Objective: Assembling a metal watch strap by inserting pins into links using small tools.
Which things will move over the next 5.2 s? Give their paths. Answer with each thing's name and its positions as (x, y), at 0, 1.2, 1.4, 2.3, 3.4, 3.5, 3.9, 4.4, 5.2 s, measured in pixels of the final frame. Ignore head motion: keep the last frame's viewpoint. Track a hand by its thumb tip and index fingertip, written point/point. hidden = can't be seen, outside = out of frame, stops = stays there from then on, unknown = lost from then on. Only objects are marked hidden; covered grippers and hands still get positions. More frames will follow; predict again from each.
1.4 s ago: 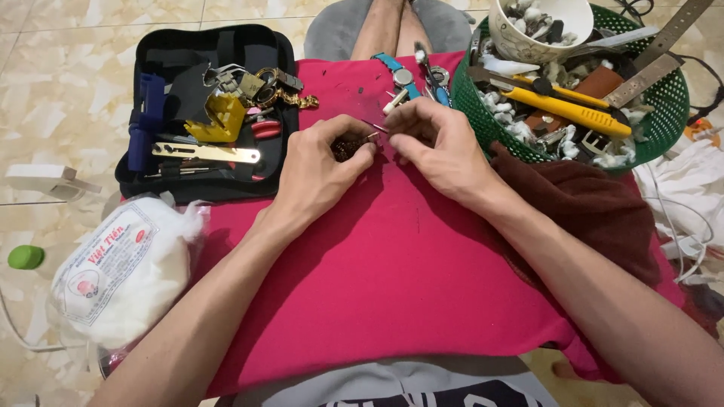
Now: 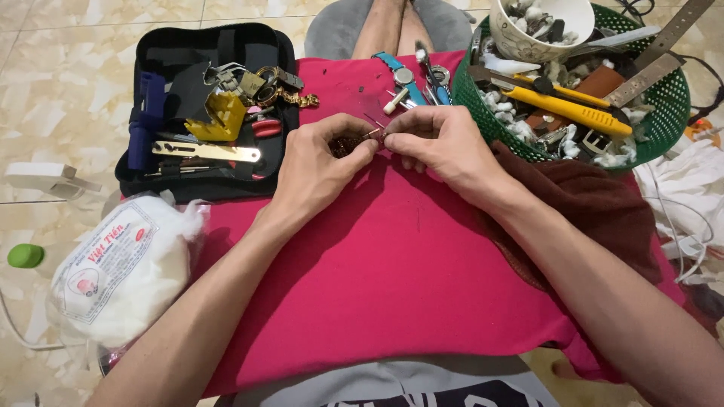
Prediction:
right hand: (392, 146)/(389, 137) (391, 151)/(384, 138) (402, 140)/(392, 130) (417, 190)/(409, 188) (409, 177)/(415, 177) (405, 192)/(412, 182) (403, 185)/(414, 178) (396, 151)/(396, 145) (393, 139)/(390, 125)

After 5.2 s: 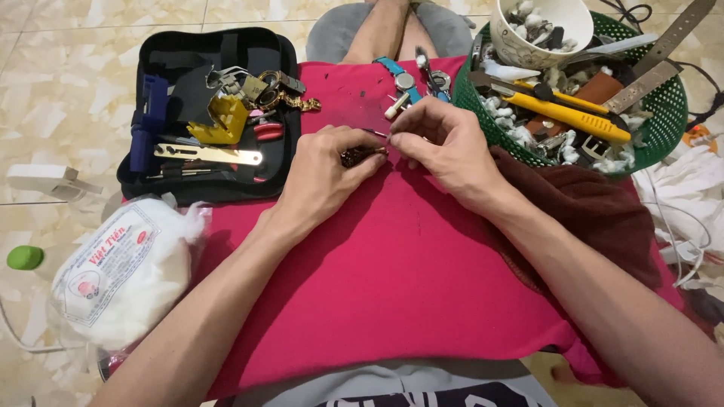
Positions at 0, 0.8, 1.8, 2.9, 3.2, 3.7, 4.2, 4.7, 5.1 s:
right hand: (395, 142)/(392, 128) (392, 143)/(379, 131) (391, 142)/(382, 137) (399, 137)/(389, 126) (397, 139)/(400, 119) (395, 140)/(398, 123) (390, 141)/(376, 134) (399, 152)/(385, 126) (400, 151)/(388, 130)

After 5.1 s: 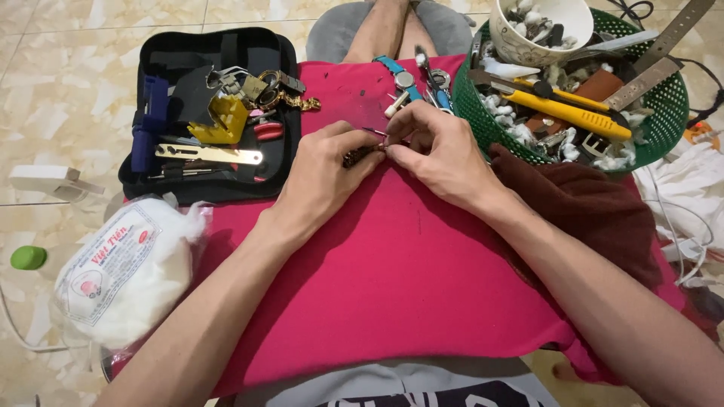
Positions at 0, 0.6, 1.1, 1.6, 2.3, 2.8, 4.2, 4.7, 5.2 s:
metal link watch strap: (356, 156) (358, 157) (356, 155) (353, 150) (353, 152) (352, 151) (348, 147) (337, 138) (333, 152)
small watchmaker's hammer: (397, 105) (397, 105) (397, 105) (405, 112) (395, 128) (400, 129) (402, 111) (402, 117) (402, 117)
left hand: (378, 152)/(382, 145) (377, 155)/(380, 145) (376, 152)/(378, 146) (373, 149)/(375, 141) (375, 150)/(374, 142) (373, 148)/(373, 144) (372, 146)/(370, 137) (302, 95)/(312, 95) (285, 106)/(298, 93)
right hand: (400, 151)/(388, 131) (399, 144)/(382, 139) (401, 144)/(384, 144) (419, 122)/(421, 115) (410, 131)/(415, 134) (419, 131)/(419, 135) (417, 125)/(420, 120) (374, 175)/(365, 170) (380, 200)/(368, 196)

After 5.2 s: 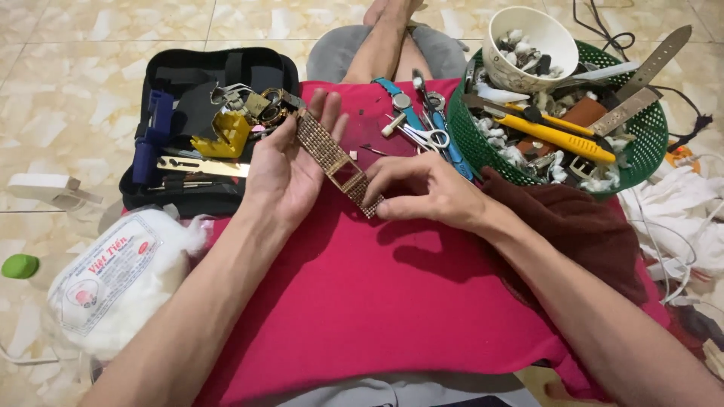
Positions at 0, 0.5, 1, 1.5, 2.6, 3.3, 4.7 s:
metal link watch strap: (335, 162) (368, 149) (358, 153) (355, 168) hidden (367, 167) (367, 167)
left hand: (290, 117)/(302, 105) (343, 118)/(343, 117) (373, 143)/(370, 139) (373, 173)/(386, 166) (409, 194)/(416, 181) (449, 190)/(442, 184) (439, 187)/(443, 175)
right hand: (381, 209)/(369, 204) (400, 159)/(405, 129) (393, 151)/(400, 120) (486, 69)/(419, 92) (508, 66)/(421, 79) (528, 62)/(444, 76) (502, 82)/(423, 100)

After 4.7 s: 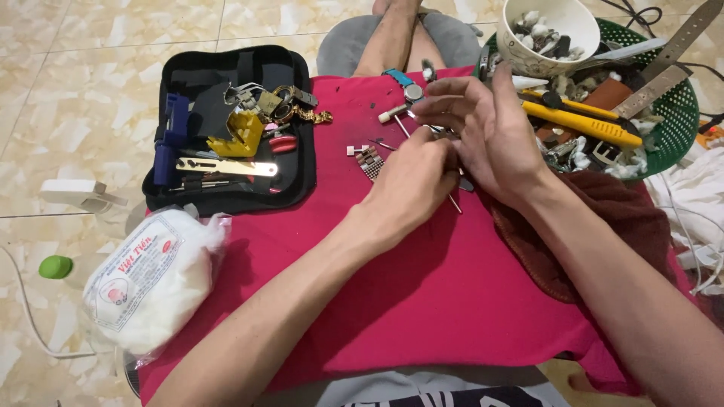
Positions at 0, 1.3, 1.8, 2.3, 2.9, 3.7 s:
left hand: (448, 179)/(453, 166) (458, 173)/(463, 151) (463, 186)/(471, 174) (446, 177)/(447, 183) (445, 158)/(447, 154) (409, 190)/(404, 182)
right hand: (511, 66)/(429, 90) (507, 75)/(434, 84) (500, 77)/(440, 89) (445, 116)/(412, 129) (453, 140)/(422, 103) (425, 176)/(418, 163)

